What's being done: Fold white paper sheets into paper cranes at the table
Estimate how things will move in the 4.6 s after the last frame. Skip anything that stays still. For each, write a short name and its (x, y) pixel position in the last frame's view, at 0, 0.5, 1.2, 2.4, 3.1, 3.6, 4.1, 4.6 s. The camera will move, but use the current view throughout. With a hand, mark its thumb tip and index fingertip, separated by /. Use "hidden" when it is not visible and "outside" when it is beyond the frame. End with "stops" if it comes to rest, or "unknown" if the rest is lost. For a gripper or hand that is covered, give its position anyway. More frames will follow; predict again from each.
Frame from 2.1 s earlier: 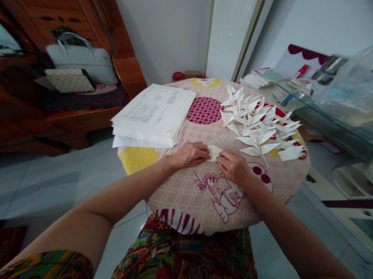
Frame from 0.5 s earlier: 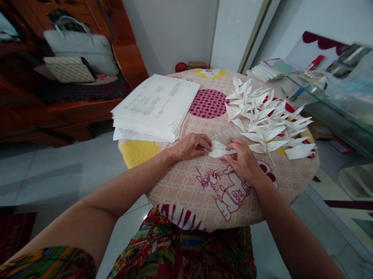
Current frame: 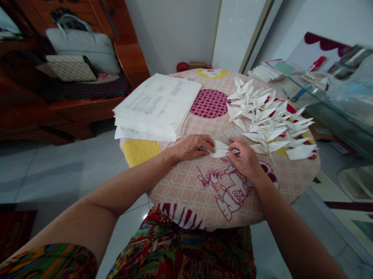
left hand: (208, 153)/(215, 154) (210, 152)/(212, 155) (210, 152)/(211, 154) (208, 151)/(207, 151) (208, 148)/(206, 151) (207, 148)/(207, 150) (210, 153)/(216, 157) (211, 153)/(216, 158)
right hand: (229, 153)/(228, 151) (221, 156)/(217, 157) (220, 154)/(216, 159) (222, 150)/(222, 156) (222, 151)/(222, 155) (222, 151)/(222, 155) (225, 152)/(224, 155) (228, 148)/(223, 148)

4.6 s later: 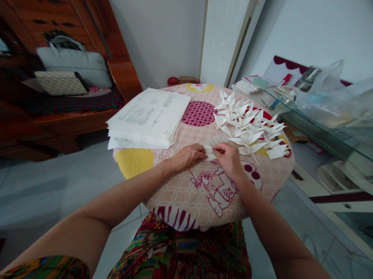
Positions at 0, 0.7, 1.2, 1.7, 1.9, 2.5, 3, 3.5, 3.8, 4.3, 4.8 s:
partly folded white paper crane: (210, 153) (210, 152) (205, 151) (203, 153) (204, 153) (207, 153) (206, 145) (209, 151) (206, 153) (204, 149) (202, 156)
left hand: (201, 158)/(207, 162) (202, 160)/(206, 162) (201, 161)/(204, 164) (192, 158)/(195, 162) (190, 155)/(194, 161) (205, 155)/(203, 151) (210, 147)/(210, 145) (213, 149)/(211, 145) (211, 146)/(206, 146) (199, 139)/(195, 142) (189, 150)/(192, 147)
right hand: (217, 152)/(212, 152) (217, 156)/(214, 156) (209, 156)/(206, 156) (212, 157)/(210, 156) (216, 157)/(213, 156) (216, 156)/(213, 155) (212, 146)/(211, 149) (212, 148)/(213, 153) (210, 150)/(212, 154) (212, 148)/(212, 152) (213, 152)/(214, 156)

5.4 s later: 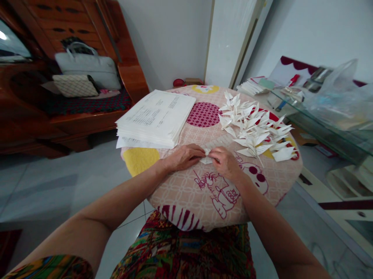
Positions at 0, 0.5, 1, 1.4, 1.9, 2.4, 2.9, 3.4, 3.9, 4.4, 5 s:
left hand: (199, 159)/(206, 159) (201, 161)/(205, 159) (201, 161)/(205, 157) (203, 162)/(205, 162) (201, 157)/(201, 160) (201, 156)/(200, 159) (200, 156)/(198, 160) (200, 157)/(207, 157) (200, 159)/(206, 161) (201, 157)/(206, 159) (195, 158)/(205, 158)

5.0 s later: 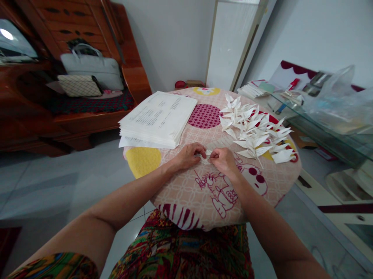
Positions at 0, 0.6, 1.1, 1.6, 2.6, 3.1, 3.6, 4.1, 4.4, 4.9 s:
left hand: (196, 159)/(205, 159) (195, 152)/(205, 150) (206, 151)/(207, 148) (208, 156)/(203, 157) (208, 151)/(207, 153) (205, 165)/(202, 165) (205, 162)/(205, 164) (203, 159)/(203, 162) stops
right hand: (210, 160)/(209, 160) (215, 157)/(211, 158) (211, 159)/(210, 151) (211, 160)/(212, 146) (217, 152)/(217, 157) (212, 165)/(211, 168) (213, 163)/(211, 167) (214, 161)/(214, 166) stops

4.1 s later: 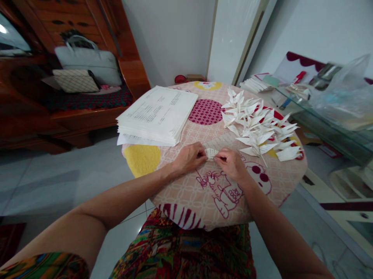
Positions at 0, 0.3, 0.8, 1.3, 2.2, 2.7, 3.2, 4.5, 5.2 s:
left hand: (204, 157)/(204, 160) (205, 156)/(203, 159) (204, 156)/(202, 160) (204, 155)/(201, 159) (204, 157)/(208, 157) (207, 159)/(207, 162) (205, 159)/(208, 162) (201, 159)/(209, 158) (208, 148)/(210, 147)

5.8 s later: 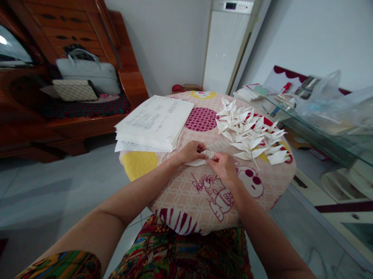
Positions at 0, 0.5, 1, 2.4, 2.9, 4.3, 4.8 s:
partly folded white paper crane: (205, 157) (209, 152) (209, 151) (208, 162) stops
left hand: (208, 158)/(204, 155) (209, 154)/(208, 152) (210, 152)/(207, 152) (200, 160)/(205, 162) (201, 163)/(206, 166) (204, 163)/(203, 166) (204, 164)/(203, 167)
right hand: (208, 160)/(212, 166) (211, 152)/(211, 156) (210, 153)/(211, 155) (209, 159)/(209, 162) (213, 165)/(206, 168) (212, 166)/(210, 169) (208, 168)/(207, 170)

